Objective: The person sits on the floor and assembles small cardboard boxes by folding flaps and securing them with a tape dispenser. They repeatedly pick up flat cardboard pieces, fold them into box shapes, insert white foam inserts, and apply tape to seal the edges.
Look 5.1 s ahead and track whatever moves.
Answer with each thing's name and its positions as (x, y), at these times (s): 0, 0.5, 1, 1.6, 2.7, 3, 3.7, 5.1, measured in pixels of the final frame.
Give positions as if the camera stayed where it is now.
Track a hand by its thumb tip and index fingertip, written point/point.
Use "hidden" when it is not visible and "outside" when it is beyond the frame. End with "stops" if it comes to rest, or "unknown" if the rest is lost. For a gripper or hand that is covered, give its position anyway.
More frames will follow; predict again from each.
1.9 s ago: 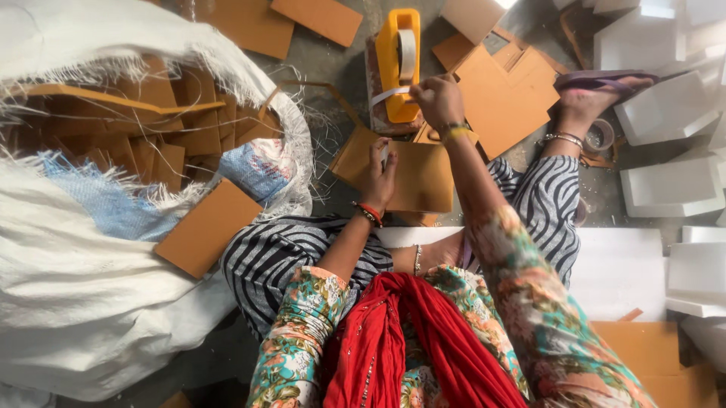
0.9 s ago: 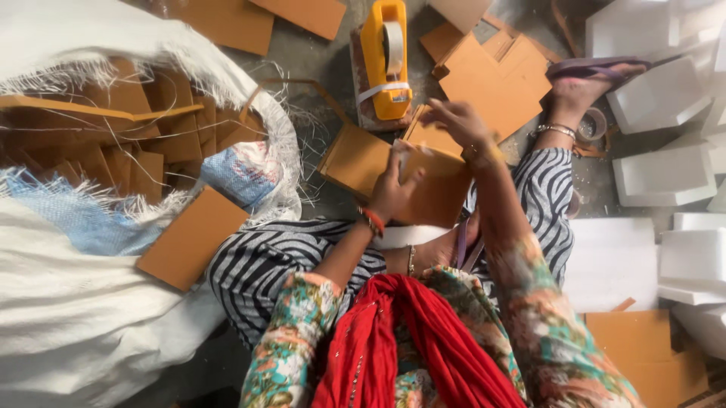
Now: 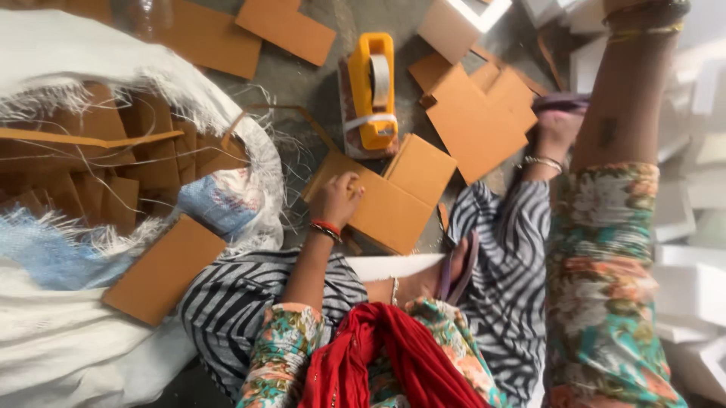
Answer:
white foam corner insert: (461, 26) (449, 7) (436, 216) (381, 235) (383, 250) (387, 199) (399, 212) (373, 218)
L-shaped brown cardboard piece: (391, 202) (391, 202) (391, 202) (353, 193) (406, 200) (391, 222) (395, 224) (380, 237)
left hand: (363, 189)/(356, 177) (373, 209)/(363, 184) (358, 206)/(344, 177) (361, 187)/(343, 168) (377, 213)/(371, 176) (377, 202)/(371, 172) (372, 192)/(373, 167) (360, 211)/(339, 177)
right hand: (493, 44)/(507, 20) (469, 42)/(454, 21) (493, 190)/(502, 182) (397, 203)/(397, 171) (436, 246)/(420, 235) (414, 264)/(388, 235) (391, 248)/(379, 217) (396, 184)/(395, 193)

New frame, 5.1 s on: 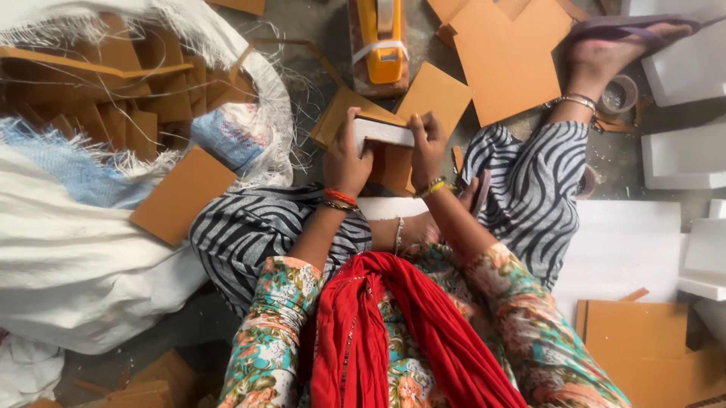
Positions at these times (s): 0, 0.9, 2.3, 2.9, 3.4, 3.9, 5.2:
white foam corner insert: (382, 134) (383, 106) (389, 120) (391, 106) (397, 110) (416, 136) (396, 113)
L-shaped brown cardboard piece: (391, 164) (388, 141) (397, 149) (386, 144) (391, 148) (405, 159) (389, 154)
left hand: (374, 142)/(354, 103) (381, 111)/(371, 93) (361, 116)/(358, 95) (390, 117)/(390, 92) (380, 119)/(394, 92) (388, 128)/(412, 119) (395, 117)/(388, 97)
right hand: (414, 117)/(412, 127) (407, 124)/(411, 134) (419, 130)/(422, 104) (422, 84)/(423, 100) (399, 118)/(399, 90) (420, 112)/(412, 113) (414, 122)/(413, 137)

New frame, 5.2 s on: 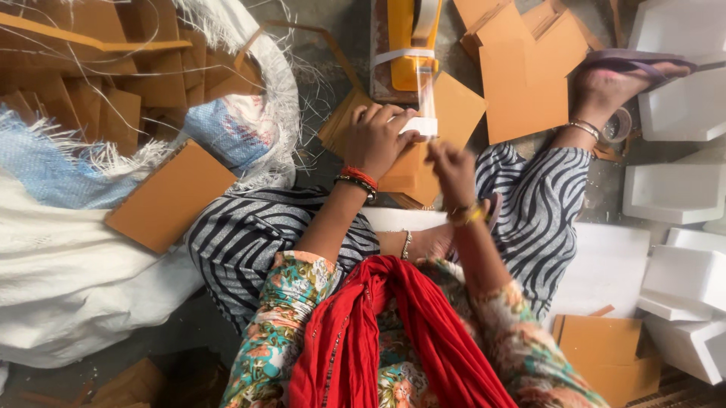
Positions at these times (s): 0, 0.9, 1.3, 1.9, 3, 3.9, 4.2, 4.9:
white foam corner insert: (417, 128) (433, 148) (507, 191) (432, 144) (447, 167) outside hidden hidden
L-shaped brown cardboard piece: (404, 170) (415, 176) (480, 207) (440, 152) (452, 188) hidden hidden hidden
white foam corner insert: hidden hidden hidden hidden hidden outside outside (461, 178)
left hand: (415, 133)/(411, 110) (411, 149)/(435, 137) (461, 179)/(459, 143) (415, 142)/(407, 112) (446, 176)/(446, 135) (454, 155)/(441, 147) (451, 148)/(441, 145) (379, 142)/(375, 135)
right hand: (431, 138)/(427, 153) (436, 131)/(428, 124) (546, 188)/(527, 167) (444, 60)/(450, 62) (470, 112)/(448, 110) outside outside (493, 179)/(495, 157)

